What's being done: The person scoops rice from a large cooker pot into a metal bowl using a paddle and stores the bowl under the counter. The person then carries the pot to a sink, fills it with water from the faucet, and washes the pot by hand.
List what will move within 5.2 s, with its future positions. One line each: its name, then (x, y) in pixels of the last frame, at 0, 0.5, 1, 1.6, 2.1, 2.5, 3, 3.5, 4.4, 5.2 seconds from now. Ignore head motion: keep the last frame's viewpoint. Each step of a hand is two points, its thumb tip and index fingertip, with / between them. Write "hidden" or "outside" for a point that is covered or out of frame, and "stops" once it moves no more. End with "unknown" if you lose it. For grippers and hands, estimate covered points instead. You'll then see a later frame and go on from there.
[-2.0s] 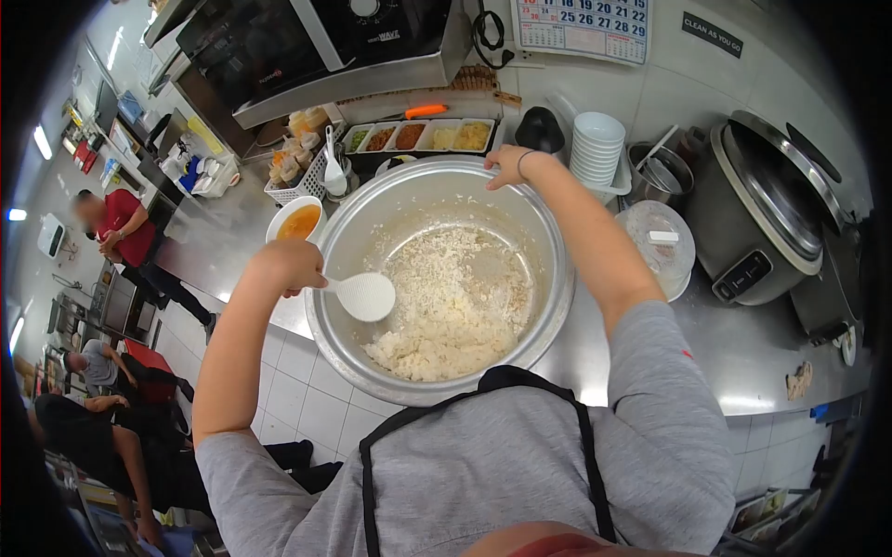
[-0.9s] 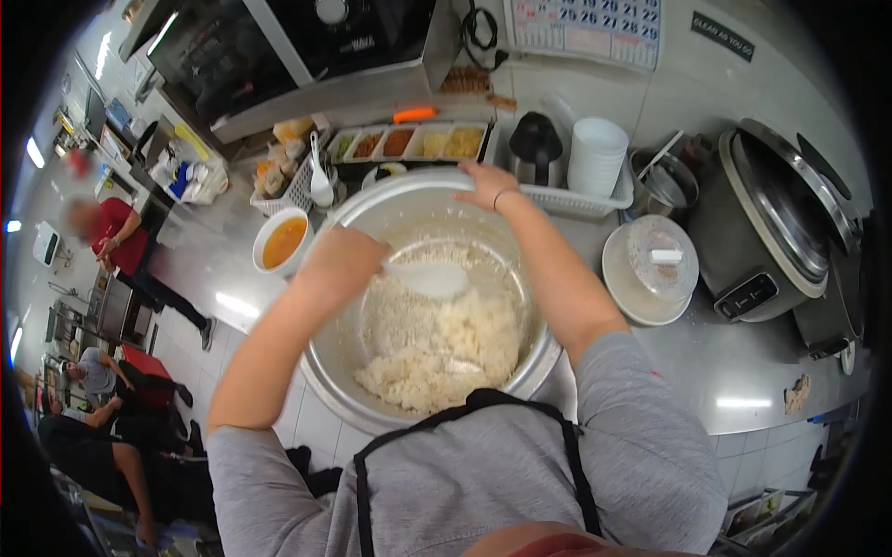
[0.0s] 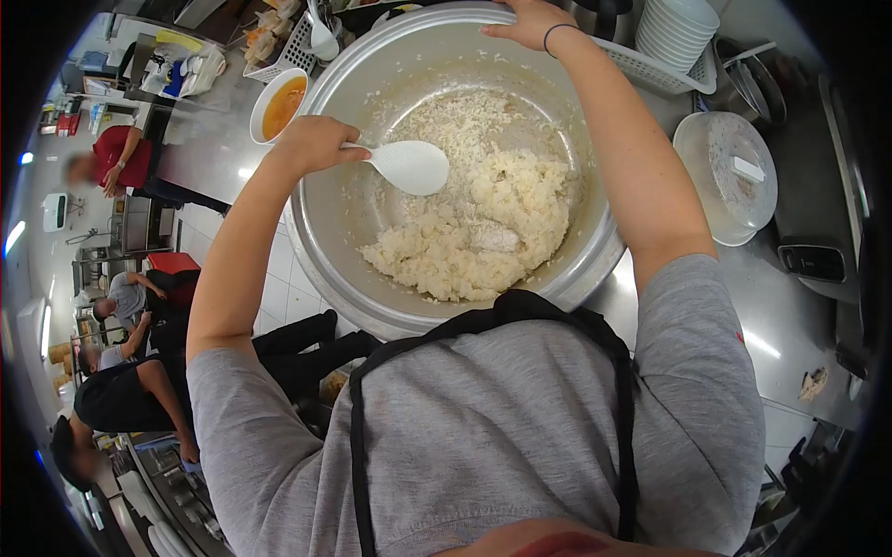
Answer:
white plastic rice paddle: (404, 164) (407, 167) (420, 172) (452, 107) (426, 125) (429, 130) (438, 129) (442, 130) (366, 178) (411, 253)
left hand: (367, 155)/(344, 149) (373, 159)/(349, 153) (386, 170)/(360, 172) (412, 114)/(381, 104) (393, 147)/(367, 152) (397, 148)/(367, 149) (405, 138)/(381, 129) (408, 135)/(382, 127) (343, 164)/(327, 146) (408, 243)/(398, 244)

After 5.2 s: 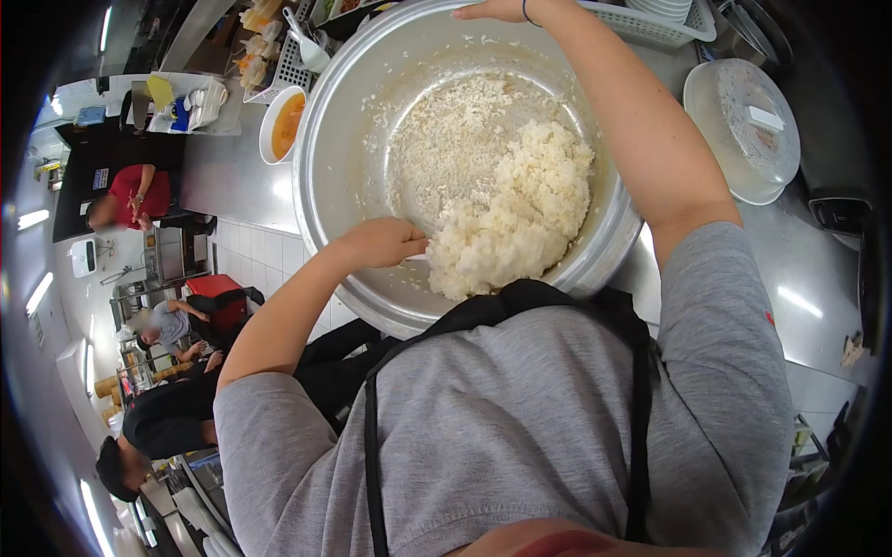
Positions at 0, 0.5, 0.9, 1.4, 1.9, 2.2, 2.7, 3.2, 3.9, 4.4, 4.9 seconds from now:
white plastic rice paddle: (429, 252) (460, 201) (467, 194) (517, 170) (464, 136) (464, 141) (509, 122) (468, 116) (503, 121) (530, 150) (499, 229)
left hand: (424, 243)/(416, 244) (406, 181)/(370, 202) (408, 198)/(383, 185) (478, 163)/(453, 157) (438, 133)/(417, 128) (443, 141)/(417, 139) (488, 125)/(466, 118) (437, 116)/(406, 107) (458, 129)/(429, 124) (498, 143)/(477, 140) (431, 255)/(432, 235)

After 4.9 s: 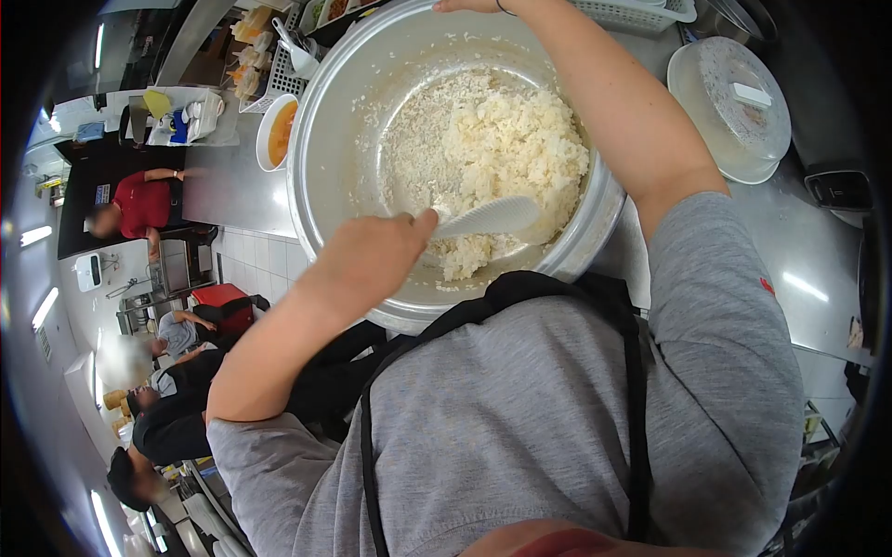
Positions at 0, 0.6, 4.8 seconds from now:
white plastic rice paddle: (481, 219) (501, 209) hidden
left hand: (415, 247)/(416, 228) (449, 220)/(444, 207) unknown

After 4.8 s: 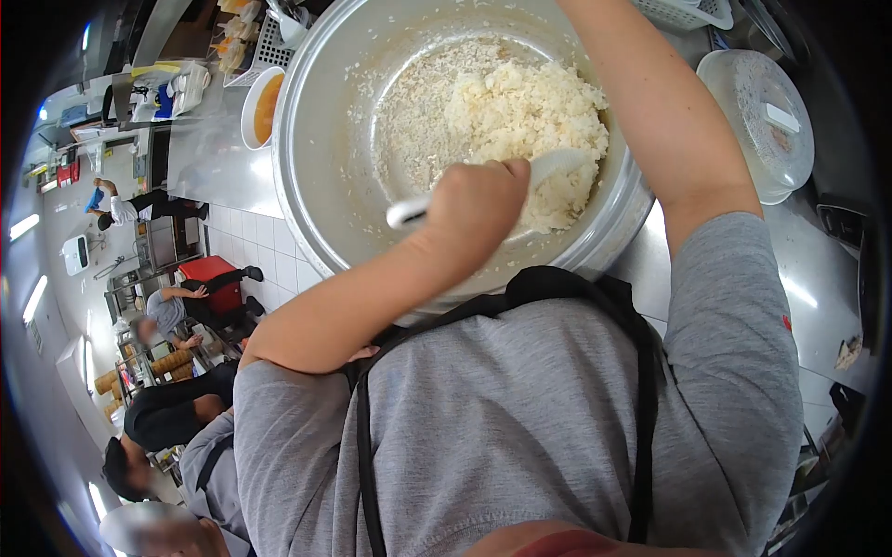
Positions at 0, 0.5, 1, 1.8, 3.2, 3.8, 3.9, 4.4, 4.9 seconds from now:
white plastic rice paddle: hidden hidden (429, 107) (505, 150) (456, 195) (465, 227) (454, 222) (546, 170) (408, 92)

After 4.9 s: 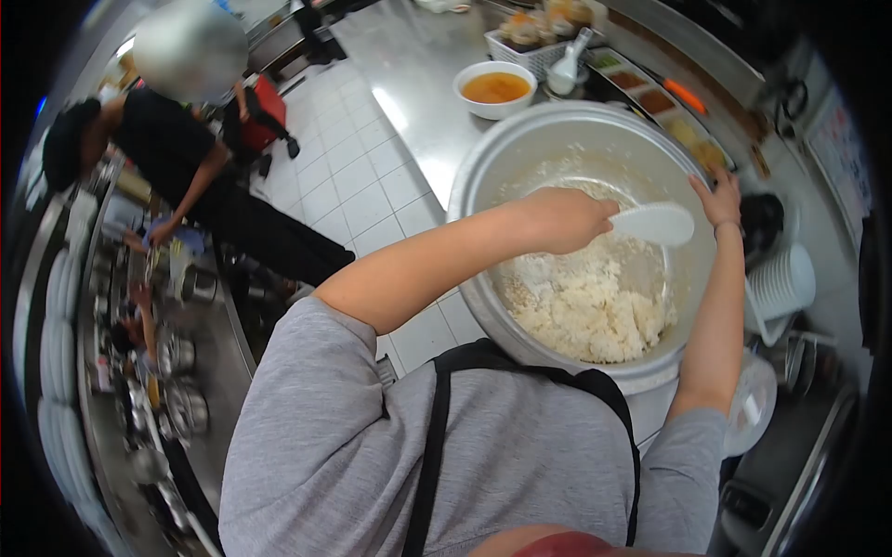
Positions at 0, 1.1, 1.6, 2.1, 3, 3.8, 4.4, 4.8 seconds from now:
white plastic rice paddle: (645, 223) (539, 164) (531, 175) (540, 175) (525, 181) (668, 220) (614, 250) (625, 245)
stainless steel bowl: hidden outside outside outside outside (486, 151) (555, 168) (554, 196)
left hand: (602, 227)/(605, 216) (222, 519)/(211, 523) outside outside outside (430, 142)/(424, 132) (541, 139)/(530, 144) (548, 154)/(541, 156)
right hand: (692, 177)/(716, 163) (585, 206)/(578, 197) (568, 204)/(567, 195) (583, 203)/(576, 190) (580, 208)/(571, 187) (690, 208)/(682, 206) (563, 277)/(596, 285) (568, 265)/(597, 277)

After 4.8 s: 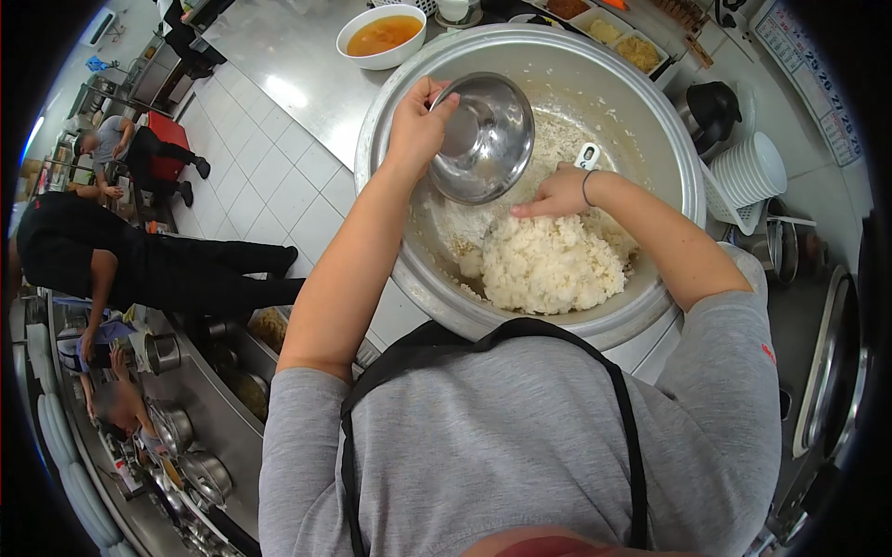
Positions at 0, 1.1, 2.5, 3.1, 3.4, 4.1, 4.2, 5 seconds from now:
white plastic rice paddle: (574, 173) (560, 213) (577, 226) (571, 225) (575, 224) (572, 224) (575, 219) (575, 215)
stainless steel bowl: (478, 138) outside (305, 545) (305, 545) (305, 545) (305, 545) (305, 545) outside
stainless steel bowl: outside outside outside outside outside (251, 484) (253, 463) (249, 504)
left hand: (458, 95)/(450, 100) outside (325, 544)/(326, 550) outside outside (275, 503)/(276, 497) (267, 479)/(267, 473) outside
right hand: (515, 214)/(550, 213) (507, 238)/(549, 229) (510, 249)/(550, 237) (512, 252)/(549, 237) stops

